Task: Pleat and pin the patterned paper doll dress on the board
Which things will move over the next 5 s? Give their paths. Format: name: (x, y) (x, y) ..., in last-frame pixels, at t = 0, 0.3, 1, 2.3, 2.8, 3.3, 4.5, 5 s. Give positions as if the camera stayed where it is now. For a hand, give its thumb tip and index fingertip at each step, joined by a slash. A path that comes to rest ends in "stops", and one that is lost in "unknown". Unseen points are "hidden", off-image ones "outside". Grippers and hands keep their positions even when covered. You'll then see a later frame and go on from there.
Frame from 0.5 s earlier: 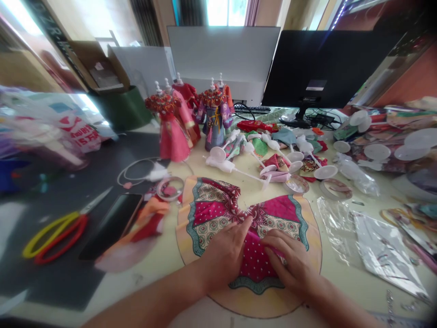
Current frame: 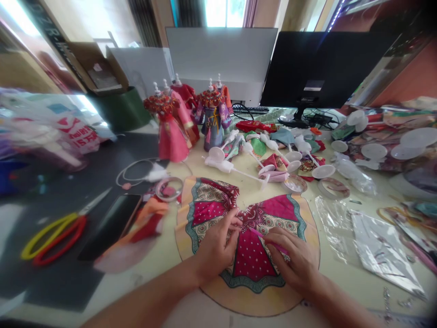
pink pen-shaped craft tool: (268, 241) (268, 226) (256, 233) (260, 228) (253, 233) (252, 234) (261, 250) (263, 249)
left hand: (237, 231)/(240, 209) (244, 235)/(247, 233) (254, 256)/(259, 260) (248, 241)/(247, 230) (251, 241)/(244, 227) (251, 242)/(246, 227) (243, 230)/(239, 220) (243, 231)/(239, 221)
right hand: (273, 246)/(264, 242) (276, 246)/(263, 237) (265, 253)/(257, 251) (267, 248)/(259, 246) (264, 257)/(248, 243) (265, 256)/(251, 249) (279, 269)/(267, 263) (282, 267)/(269, 261)

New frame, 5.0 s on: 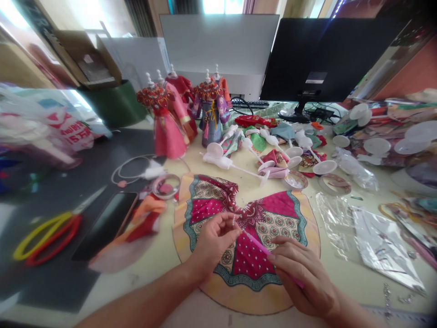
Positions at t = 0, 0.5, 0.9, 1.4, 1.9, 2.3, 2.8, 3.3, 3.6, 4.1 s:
pink pen-shaped craft tool: (263, 249) (267, 244) (265, 244) (264, 244) (268, 246) (273, 229) (262, 228) (254, 233) (257, 233) (256, 229)
left hand: (242, 229)/(238, 219) (237, 233)/(245, 221) (239, 237)/(250, 223) (242, 241)/(255, 225) (241, 243)/(255, 224) (242, 236)/(251, 223) (254, 254)/(263, 251) (254, 255)/(263, 260) (254, 254)/(261, 257) (257, 259)/(263, 251)
right hand: (283, 267)/(269, 261) (277, 251)/(270, 251) (273, 251)/(267, 253) (272, 251)/(265, 252) (276, 251)/(268, 250) (280, 246)/(269, 238) (268, 251)/(260, 243) (264, 253)/(259, 253) (265, 250)/(261, 254) (264, 249)/(259, 249)

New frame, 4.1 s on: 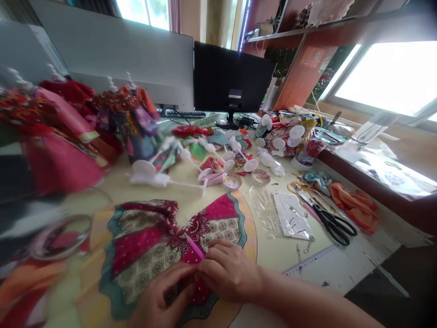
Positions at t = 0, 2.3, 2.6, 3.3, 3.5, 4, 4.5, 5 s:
pink pen-shaped craft tool: (196, 249) (196, 262) (206, 242) (191, 258) (187, 260) (190, 255) (194, 259) (196, 279)
right hand: (204, 269)/(201, 270) (208, 278)/(207, 285) (213, 256)/(210, 260) (204, 277)/(190, 273) (204, 280)/(188, 279) (203, 275)/(188, 272) (209, 282)/(196, 275) (214, 302)/(202, 295)

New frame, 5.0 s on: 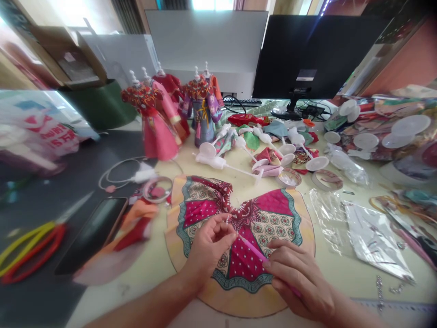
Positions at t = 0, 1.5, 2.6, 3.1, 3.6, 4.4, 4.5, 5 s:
pink pen-shaped craft tool: (258, 254) (264, 246) (261, 245) (261, 247) (264, 246) (253, 231) (253, 233) (251, 235)
left hand: (235, 232)/(230, 217) (238, 243)/(241, 223) (242, 249)/(253, 227) (243, 247)/(257, 221) (240, 241)/(250, 219) (254, 255)/(263, 255) (255, 255)/(265, 255) (257, 257)/(263, 251)
right hand: (278, 282)/(265, 270) (272, 255)/(266, 259) (269, 253)/(263, 257) (270, 257)/(264, 262) (275, 260)/(267, 262) (262, 251)/(253, 247) (263, 251)/(253, 248) (264, 254)/(255, 254)

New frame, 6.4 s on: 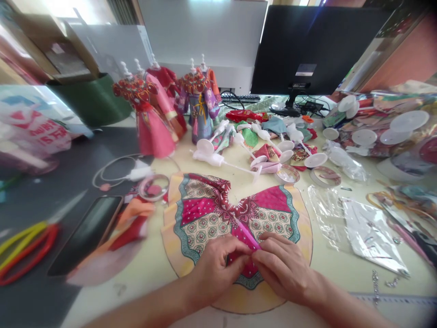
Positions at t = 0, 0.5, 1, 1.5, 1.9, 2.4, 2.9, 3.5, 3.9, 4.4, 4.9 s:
pink pen-shaped craft tool: (249, 235) (250, 233) (249, 235) (249, 232) (249, 234) (249, 232) (250, 235) (248, 238) (248, 240) (278, 229) (254, 235)
left hand: (250, 256)/(253, 259) (249, 257)/(253, 262) (249, 256)/(253, 258) (247, 254)/(250, 260) (247, 255)/(250, 260) (248, 254)/(253, 260) (250, 257)/(254, 260) (246, 260)/(247, 267) (243, 260)/(242, 269) (248, 279)/(250, 292) (245, 250)/(248, 242)
right hand: (262, 256)/(253, 259) (262, 257)/(251, 253) (261, 256)/(253, 258) (260, 255)/(250, 251) (262, 255)/(252, 255) (261, 254)/(250, 250) (260, 256)/(252, 257) (261, 258)/(254, 265) (258, 258)/(252, 265) (271, 231)/(267, 237) (260, 251)/(255, 253)

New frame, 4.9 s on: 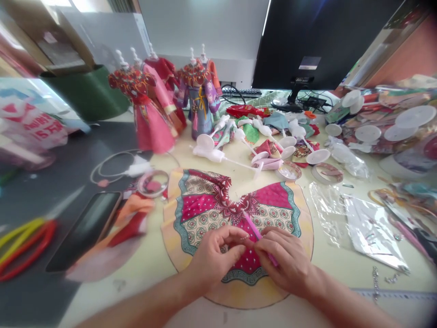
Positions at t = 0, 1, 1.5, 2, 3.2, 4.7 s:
pink pen-shaped craft tool: (255, 231) (255, 234) (254, 235) (257, 232) (266, 234) (261, 252)
left hand: (246, 247)/(249, 239) (247, 247)/(247, 237) (245, 253)/(252, 240) (245, 247)/(246, 234) (239, 232)/(235, 220) (234, 225)/(231, 218)
right hand: (261, 247)/(256, 250) (256, 250)/(258, 252) (256, 250)/(257, 253) (260, 246)/(258, 248) (277, 251)/(265, 241) (280, 276)/(266, 269)

